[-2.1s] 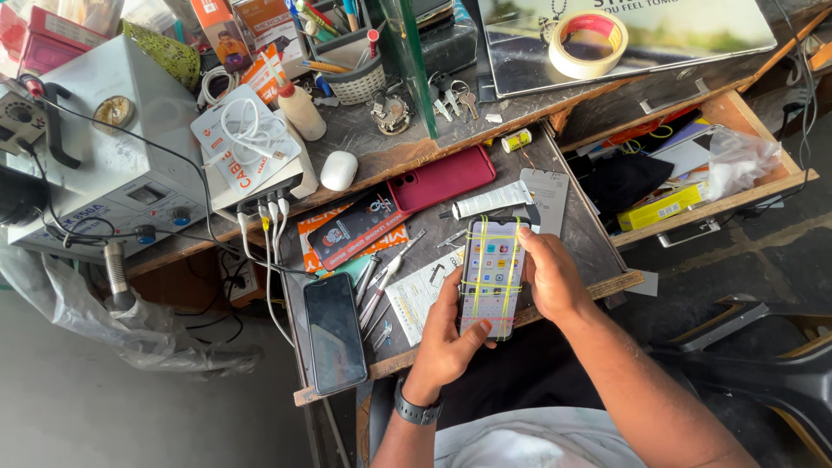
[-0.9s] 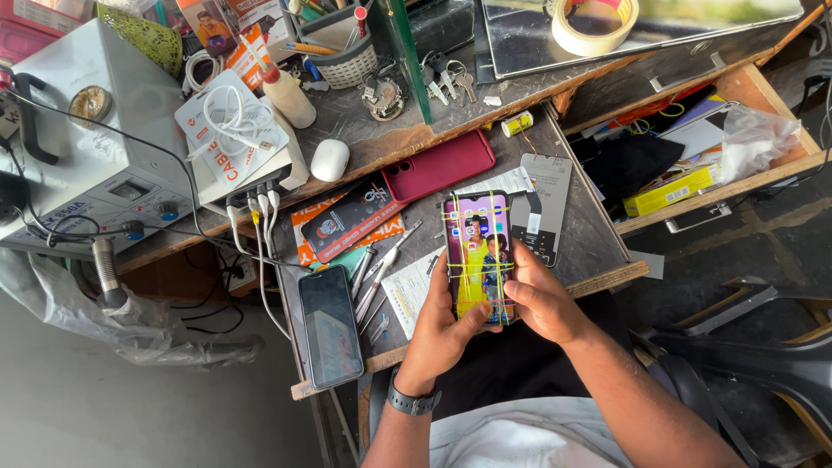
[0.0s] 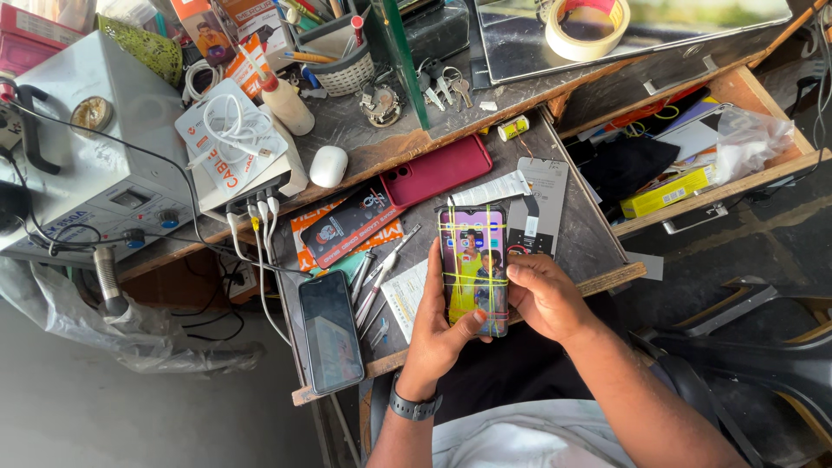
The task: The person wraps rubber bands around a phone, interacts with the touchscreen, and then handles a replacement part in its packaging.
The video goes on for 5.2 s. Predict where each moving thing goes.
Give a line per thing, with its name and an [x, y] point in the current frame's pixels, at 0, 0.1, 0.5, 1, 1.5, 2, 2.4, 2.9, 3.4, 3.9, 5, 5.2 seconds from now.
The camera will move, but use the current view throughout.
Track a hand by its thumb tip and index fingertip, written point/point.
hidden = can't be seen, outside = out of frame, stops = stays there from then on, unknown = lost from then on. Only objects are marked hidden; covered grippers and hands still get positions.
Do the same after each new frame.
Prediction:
left hand: [484, 314]/[436, 240] [484, 314]/[438, 241] [484, 314]/[439, 241] [480, 315]/[437, 241] [480, 315]/[437, 242] [479, 314]/[435, 242] [480, 317]/[431, 244] [479, 318]/[431, 242] [479, 316]/[431, 243] [476, 317]/[431, 243] [457, 291]/[444, 247] [467, 303]/[439, 245]
right hand: [515, 267]/[492, 271] [516, 270]/[493, 272] [517, 272]/[491, 271] [517, 270]/[490, 271] [516, 271]/[489, 274] [514, 272]/[490, 269] [512, 268]/[489, 266] [513, 262]/[495, 260] [514, 261]/[492, 261] [513, 262]/[488, 260] [495, 289]/[473, 242] [497, 289]/[473, 242]

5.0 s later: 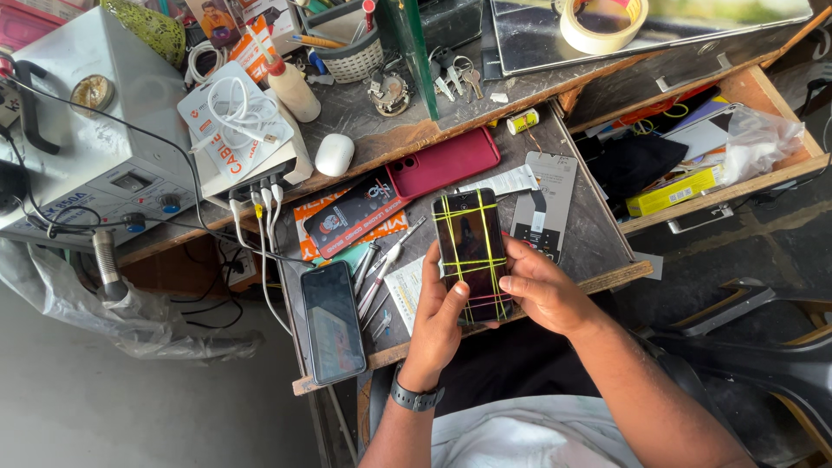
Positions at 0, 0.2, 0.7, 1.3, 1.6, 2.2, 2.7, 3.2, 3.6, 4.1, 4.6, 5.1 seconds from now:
left hand: [464, 283]/[451, 239] [473, 296]/[446, 237] [485, 315]/[446, 236] [485, 314]/[448, 237] [476, 308]/[446, 237] [486, 311]/[444, 237] [481, 313]/[446, 237] [483, 312]/[446, 236] [488, 314]/[445, 237] [478, 312]/[446, 239] [433, 290]/[445, 240] [433, 293]/[446, 240]

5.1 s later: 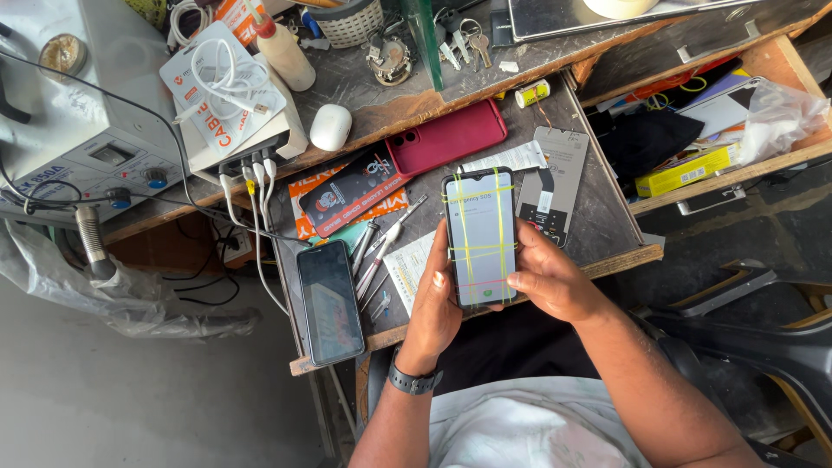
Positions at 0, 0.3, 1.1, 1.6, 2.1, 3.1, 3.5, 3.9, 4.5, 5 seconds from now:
smartphone wrapped in rubber bands: [482, 239] [480, 242] [465, 234] [473, 229] [523, 202] outside stops
maroon phone case: [446, 138] [446, 138] [446, 138] [446, 138] [446, 138] [446, 138] [446, 138] [451, 133] [477, 107] [477, 107]
left hand: [435, 274]/[449, 218] [434, 277]/[448, 220] [430, 278]/[432, 212] [432, 279]/[437, 202] [452, 284]/[454, 208] [497, 276]/[499, 239] [506, 282]/[506, 245] [508, 278]/[504, 243] [499, 284]/[498, 247] [504, 291]/[504, 254]
right hand: [511, 279]/[489, 217] [511, 281]/[489, 220] [479, 281]/[495, 210] [521, 245]/[508, 199] [561, 206]/[564, 170] unknown

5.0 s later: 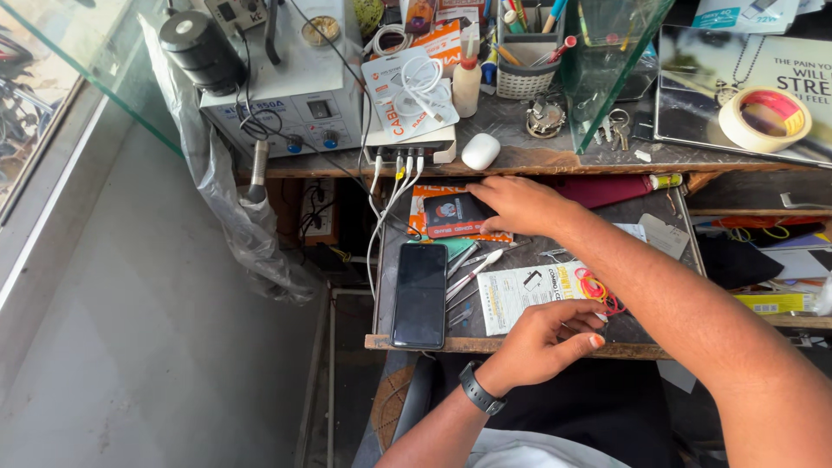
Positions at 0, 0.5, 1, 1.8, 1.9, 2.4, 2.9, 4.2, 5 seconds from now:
phone with orange-edged printed screen film: [468, 213] [475, 222] [481, 221] [604, 280] [606, 289] [595, 303] [586, 295] [606, 268] [609, 271]
left hand: [597, 340]/[604, 309] [598, 340]/[604, 310] [594, 335]/[601, 306] [574, 279]/[576, 262] [564, 277]/[569, 264] [566, 288]/[578, 274] [563, 284]/[570, 269] [575, 299]/[569, 263] [592, 309]/[579, 256]
right hand: [485, 234]/[472, 187] [481, 248]/[481, 202] [486, 226]/[487, 204] [592, 301]/[605, 285] [606, 308]/[600, 288] [592, 297]/[582, 297] [594, 299]/[591, 294] [612, 279]/[590, 266] [589, 297]/[587, 274]

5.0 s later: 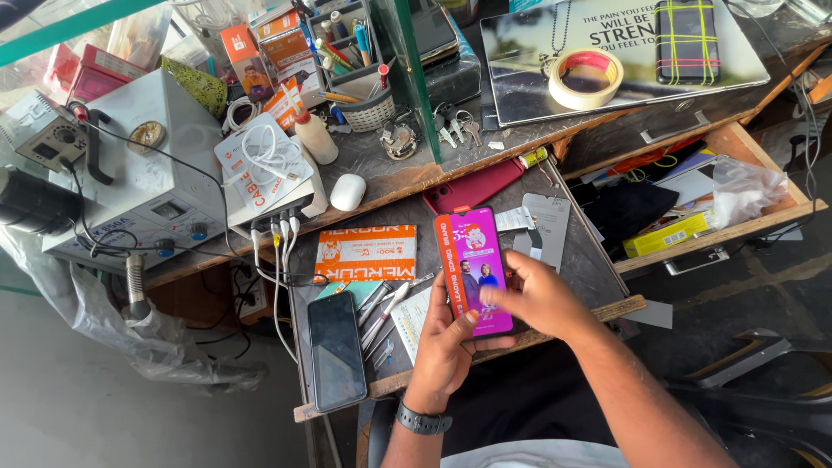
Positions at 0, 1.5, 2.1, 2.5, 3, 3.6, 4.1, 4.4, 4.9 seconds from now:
phone with orange-edged printed screen film: [474, 273] [471, 270] [452, 271] [464, 268] [472, 271] [473, 274] [470, 271] stops
left hand: [477, 312]/[459, 263] [456, 303]/[453, 266] [437, 302]/[440, 268] [448, 298]/[460, 268] [461, 304]/[468, 274] [458, 303]/[467, 273] [456, 302]/[464, 272] [448, 301]/[464, 271] [445, 301]/[460, 270]
right hand: [484, 297]/[479, 274] [484, 316]/[489, 241] [465, 317]/[473, 247] [483, 312]/[488, 242] [466, 281]/[478, 255] [477, 291]/[476, 252] [471, 301]/[473, 248] [491, 291]/[477, 243] [486, 308]/[479, 242]

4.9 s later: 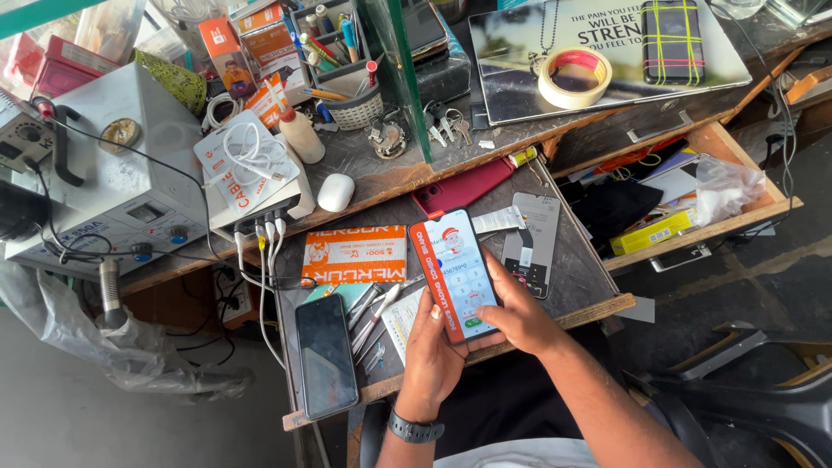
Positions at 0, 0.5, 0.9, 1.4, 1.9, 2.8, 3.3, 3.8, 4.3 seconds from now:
right hand: [478, 311]/[470, 244] [484, 299]/[469, 249] [483, 281]/[462, 268] [486, 291]/[462, 262] [482, 294]/[464, 262] [481, 383]/[521, 391] outside [506, 305]/[502, 284] [478, 312]/[485, 260]

